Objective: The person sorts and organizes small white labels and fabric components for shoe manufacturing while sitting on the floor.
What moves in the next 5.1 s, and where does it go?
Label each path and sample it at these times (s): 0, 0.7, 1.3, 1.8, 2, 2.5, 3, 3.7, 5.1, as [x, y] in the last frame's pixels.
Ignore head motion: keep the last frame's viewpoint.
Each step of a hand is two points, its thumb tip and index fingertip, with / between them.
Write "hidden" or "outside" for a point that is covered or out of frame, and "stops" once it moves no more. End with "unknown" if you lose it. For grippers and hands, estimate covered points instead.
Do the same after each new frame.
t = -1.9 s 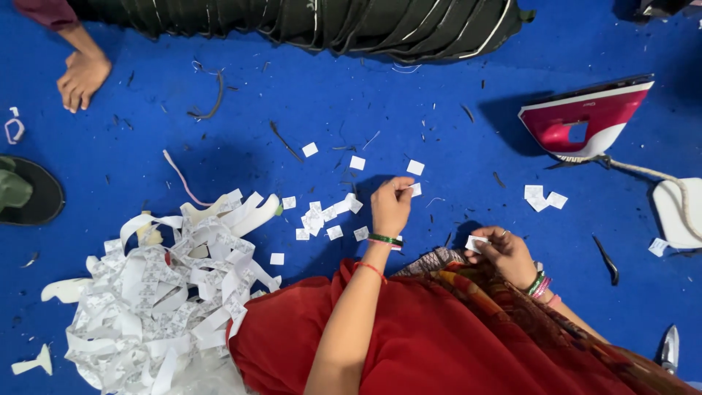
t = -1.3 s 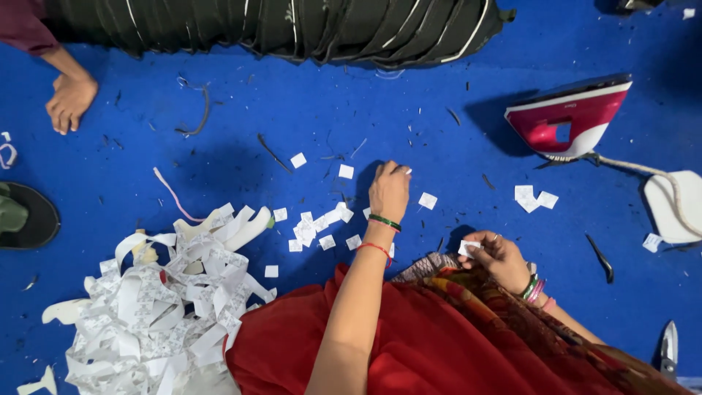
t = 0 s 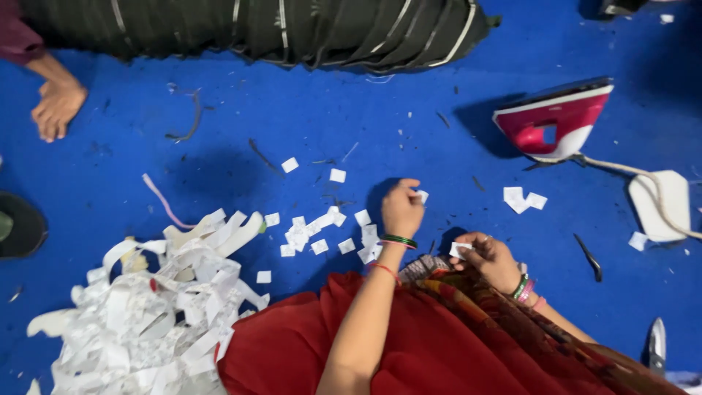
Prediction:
small stack of white labels: [460, 250] [461, 238] [461, 239] [456, 249] [452, 254] [452, 248] [457, 248] hidden [471, 241]
small white square label: [421, 196] [262, 284] [290, 239] [419, 222] [481, 214] [517, 204] [517, 204] hidden hidden
small white square label: [370, 234] [370, 234] [370, 234] [370, 234] [370, 234] [370, 234] [376, 231] [524, 206] [518, 202]
left hand: [416, 195]/[416, 181] [257, 281]/[257, 279] [295, 244]/[279, 239] [352, 210]/[358, 205] [474, 210]/[485, 203] [372, 206]/[375, 198] [372, 228]/[367, 228] [512, 204]/[515, 198] [368, 215]/[374, 207]
right hand: [463, 249]/[456, 243] [464, 237]/[461, 235] [464, 237]/[460, 232] [462, 248]/[455, 242] [456, 254]/[449, 246] [456, 247]/[450, 242] [459, 246]/[454, 240] [465, 251]/[464, 246] [471, 243]/[467, 233]

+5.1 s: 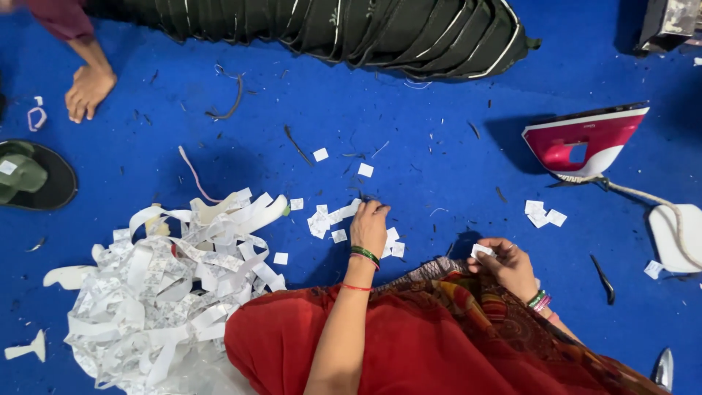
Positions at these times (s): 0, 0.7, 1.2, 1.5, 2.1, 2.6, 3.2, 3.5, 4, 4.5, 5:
small stack of white labels: [482, 251] [488, 237] [483, 236] [483, 237] [491, 238] [491, 248] [496, 243] [493, 247] [489, 247] [483, 253] [474, 263]
small white square label: [359, 240] [359, 240] [359, 240] [359, 240] [359, 240] [359, 240] [359, 240] [359, 240] [359, 240] [399, 224] [525, 216]
small white square label: [392, 235] [392, 235] [385, 233] [389, 223] [473, 230] [484, 234] [486, 225] [450, 227] [445, 242] stops
left hand: [382, 216]/[388, 208] [459, 221]/[466, 205] [387, 240]/[378, 229] [388, 224]/[385, 223] [459, 225]/[469, 222] [473, 229]/[479, 224] [475, 225]/[477, 216] [443, 228]/[444, 221] [349, 232]/[355, 225] [396, 225]/[395, 222] [525, 221]/[526, 206]
right hand: [482, 253]/[479, 243] [500, 229]/[481, 224] [484, 237]/[479, 226] [484, 239]/[480, 226] [496, 241]/[489, 225] [493, 250]/[484, 236] [499, 249]/[496, 229] [499, 252]/[495, 234] [491, 248]/[487, 240] [485, 259]/[480, 245] [470, 280]/[465, 275]

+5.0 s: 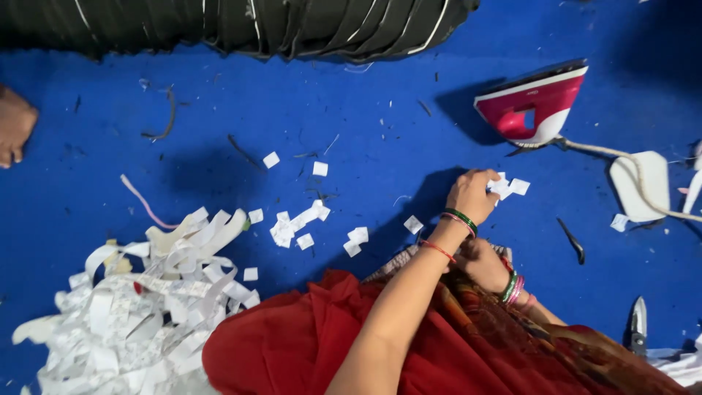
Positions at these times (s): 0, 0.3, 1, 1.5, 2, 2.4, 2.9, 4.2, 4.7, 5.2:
small white square label: [359, 235] [360, 233] [361, 230] [382, 216] [444, 219] [502, 192] [502, 192] hidden hidden hidden
small white square label: hidden hidden hidden hidden [360, 237] [360, 237] [357, 242] [429, 234] [416, 226] [416, 226]
small white square label: [352, 248] [352, 248] [352, 248] [352, 248] [352, 248] [352, 248] [352, 248] [352, 248] [352, 248] [366, 226]
left hand: [496, 192]/[496, 177] [408, 198]/[410, 186] [363, 227]/[354, 220] [381, 210]/[384, 201] [442, 214]/[444, 209] [481, 195]/[486, 179] [355, 246]/[347, 239] [431, 225]/[438, 217] [403, 220]/[408, 208] [364, 227]/[362, 222]
right hand: [450, 258]/[445, 253] [448, 250]/[441, 240] [452, 248]/[446, 237] [453, 247]/[449, 233] [456, 245]/[450, 238] [455, 251]/[450, 239] [447, 239]/[441, 231] stops

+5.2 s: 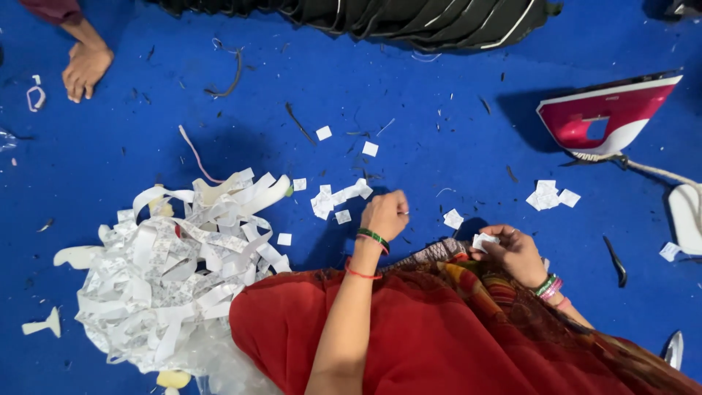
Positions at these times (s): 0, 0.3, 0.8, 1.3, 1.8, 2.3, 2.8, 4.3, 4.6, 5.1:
small white square label: [343, 216] [343, 216] [343, 216] [343, 216] [343, 216] [347, 210] [295, 241] [279, 246] stops
small white square label: [405, 212] [469, 189] [500, 204] [456, 215] [430, 224] stops
small white square label: [364, 191] [364, 191] [364, 191] [364, 191] [364, 191] [364, 191] [364, 191] [356, 192] [287, 242] [288, 247]
left hand: [400, 214]/[398, 210] [467, 206]/[472, 204] [490, 209]/[493, 179] [455, 207]/[461, 203] [337, 200]/[345, 198] [341, 212]/[344, 206] [283, 231]/[282, 230] [351, 197]/[345, 196] [276, 225]/[279, 222] [358, 192]/[349, 186]

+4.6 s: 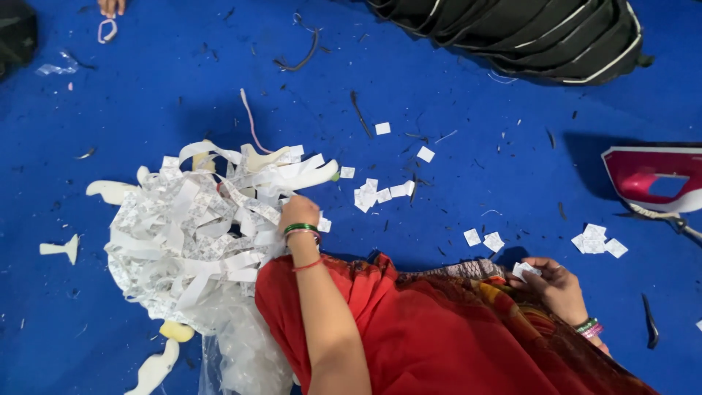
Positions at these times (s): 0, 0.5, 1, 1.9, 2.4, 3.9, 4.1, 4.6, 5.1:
small white square label: [408, 188] [405, 187] [428, 194] [365, 222] [333, 235] stops
small white square label: [397, 191] [397, 191] [397, 191] [397, 191] [398, 198] [571, 235] [585, 239] [532, 261] [511, 243]
left hand: [317, 205]/[319, 203] [407, 191]/[400, 183] [436, 196]/[434, 192] [365, 205]/[363, 202] [398, 199]/[393, 189] [572, 229]/[575, 225] [580, 229]/[585, 227] [534, 254]/[535, 248] [512, 237]/[515, 234]

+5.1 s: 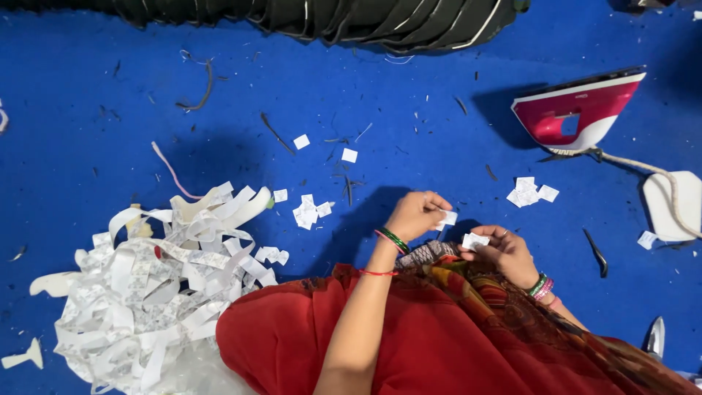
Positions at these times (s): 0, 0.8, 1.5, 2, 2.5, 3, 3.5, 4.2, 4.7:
small white square label: [434, 221] [434, 221] [435, 222] [413, 225] stops
small white square label: [448, 217] [424, 207] [417, 192] [417, 192] [470, 191] [521, 190] [515, 188] stops
small white square label: [349, 155] [349, 155] [349, 155] [349, 155] [349, 155] [349, 155] [349, 155] [356, 151] [419, 172]
left hand: [444, 212]/[448, 208] [419, 200]/[422, 195] [435, 224]/[432, 216] [409, 220]/[410, 215] [424, 188]/[423, 186] [513, 182]/[524, 180] [305, 165]/[303, 158] [346, 148]/[349, 143] [406, 165]/[414, 159]

